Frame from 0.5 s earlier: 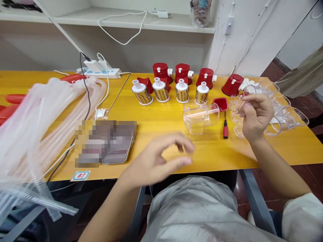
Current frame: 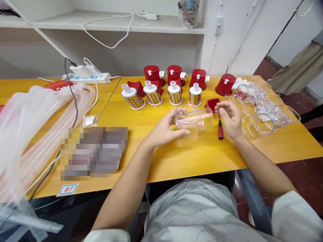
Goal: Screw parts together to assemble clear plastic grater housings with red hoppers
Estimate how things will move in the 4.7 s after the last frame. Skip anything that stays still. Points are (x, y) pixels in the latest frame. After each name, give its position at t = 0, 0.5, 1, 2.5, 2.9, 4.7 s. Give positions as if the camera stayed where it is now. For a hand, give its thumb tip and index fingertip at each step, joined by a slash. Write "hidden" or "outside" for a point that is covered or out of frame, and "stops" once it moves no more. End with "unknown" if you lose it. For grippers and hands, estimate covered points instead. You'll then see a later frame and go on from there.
clear plastic grater housing: (194, 122) (190, 122) stops
small clear plastic base plate: (236, 132) (236, 132) (236, 132) (236, 132) (236, 133) (208, 178)
left hand: (192, 133)/(186, 115) (188, 137)/(184, 115) (186, 137)/(181, 116) (185, 136)/(181, 117) (185, 137)/(181, 117) (211, 198)/(208, 177)
right hand: (220, 109)/(216, 106) (234, 104)/(232, 98) (232, 119)/(228, 114) (298, 135)/(296, 119) (233, 137)/(235, 135) (204, 159)/(197, 146)

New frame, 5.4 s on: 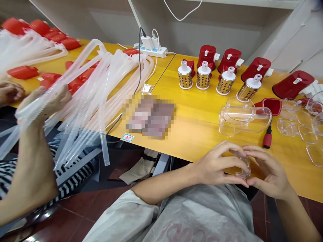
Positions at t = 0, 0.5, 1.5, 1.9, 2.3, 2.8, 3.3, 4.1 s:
clear plastic grater housing: (244, 118) (244, 118) (242, 118) (241, 119) (241, 119) (240, 119) (238, 120) (238, 115)
small clear plastic base plate: (242, 166) (252, 159) (280, 117) (242, 110) (240, 112) (240, 113) (239, 113) (246, 104)
left hand: (251, 190)/(246, 170) (249, 183)/(233, 135) (239, 128)/(231, 104) (239, 129)/(232, 104) (239, 128)/(232, 106) (238, 129)/(230, 105) (237, 129)/(226, 101) (231, 138)/(223, 100)
right hand: (247, 183)/(242, 154) (250, 176)/(249, 151) (274, 138)/(279, 104) (243, 121)/(234, 100) (240, 122)/(231, 100) (243, 130)/(234, 104) (246, 129)/(237, 102) (249, 119)/(252, 92)

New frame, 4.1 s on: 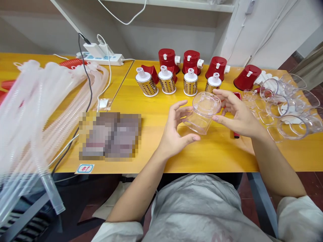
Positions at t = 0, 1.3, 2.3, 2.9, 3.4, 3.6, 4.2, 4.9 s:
clear plastic grater housing: (201, 116) (204, 119) (206, 120) stops
small clear plastic base plate: (207, 104) (211, 112) (213, 112) stops
red and black screwdriver: (236, 133) (237, 125) (244, 89) (245, 92) (254, 87) (260, 84) (289, 76) (245, 88)
tiny metal screw: hidden hidden hidden hidden hidden hidden (229, 93) (203, 104)
left hand: (197, 142)/(186, 103) (191, 122)/(186, 105) (193, 123)/(188, 106) (193, 123)/(188, 106) (192, 123)/(187, 106) (193, 123)/(188, 106) (193, 123)/(187, 105) (196, 115)/(189, 100)
right hand: (212, 119)/(212, 91) (231, 136)/(232, 129) (240, 83)/(243, 80) (245, 88)/(248, 81) (257, 83)/(261, 73) (267, 79)/(271, 69) (322, 64)/(312, 57) (268, 78)/(258, 73)

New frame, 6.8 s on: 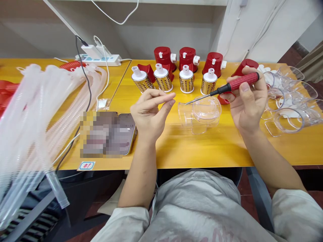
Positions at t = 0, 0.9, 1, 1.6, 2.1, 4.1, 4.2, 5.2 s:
red and black screwdriver: (227, 88) (219, 90) (219, 90) (220, 89) (221, 89) hidden (220, 40) (205, 63)
tiny metal screw: (175, 99) (176, 103) (177, 102) (178, 103) (178, 104) hidden (202, 93) (200, 104)
left hand: (177, 103)/(172, 93) (183, 109)/(175, 88) (183, 112)/(173, 87) (182, 115)/(172, 92) (184, 115)/(173, 93) (196, 133)/(192, 102) stops
right hand: (242, 82)/(239, 72) (233, 93)/(233, 76) (233, 93)/(235, 74) (232, 91)/(236, 73) (235, 90)/(237, 73) unknown

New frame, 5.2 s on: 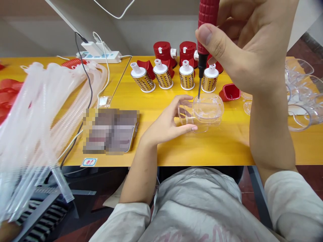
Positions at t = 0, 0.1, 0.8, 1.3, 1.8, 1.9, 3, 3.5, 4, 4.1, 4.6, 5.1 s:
right hand: (198, 29)/outside (198, 29)/outside (194, 40)/(201, 26) (190, 44)/(194, 11) (205, 31)/outside (201, 30)/outside (196, 34)/(188, 13) (197, 31)/(186, 11) (192, 28)/(186, 15) (190, 32)/(188, 16) (192, 31)/(181, 6) (193, 32)/(185, 14)

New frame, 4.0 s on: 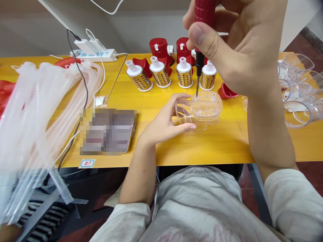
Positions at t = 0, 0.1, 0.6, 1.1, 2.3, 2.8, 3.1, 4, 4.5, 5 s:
right hand: (184, 19)/(179, 6) (181, 23)/(182, 8) (185, 23)/outside (187, 25)/(179, 5) (194, 19)/(191, 6) (188, 23)/outside (195, 20)/outside (194, 20)/outside (194, 20)/outside (194, 20)/outside

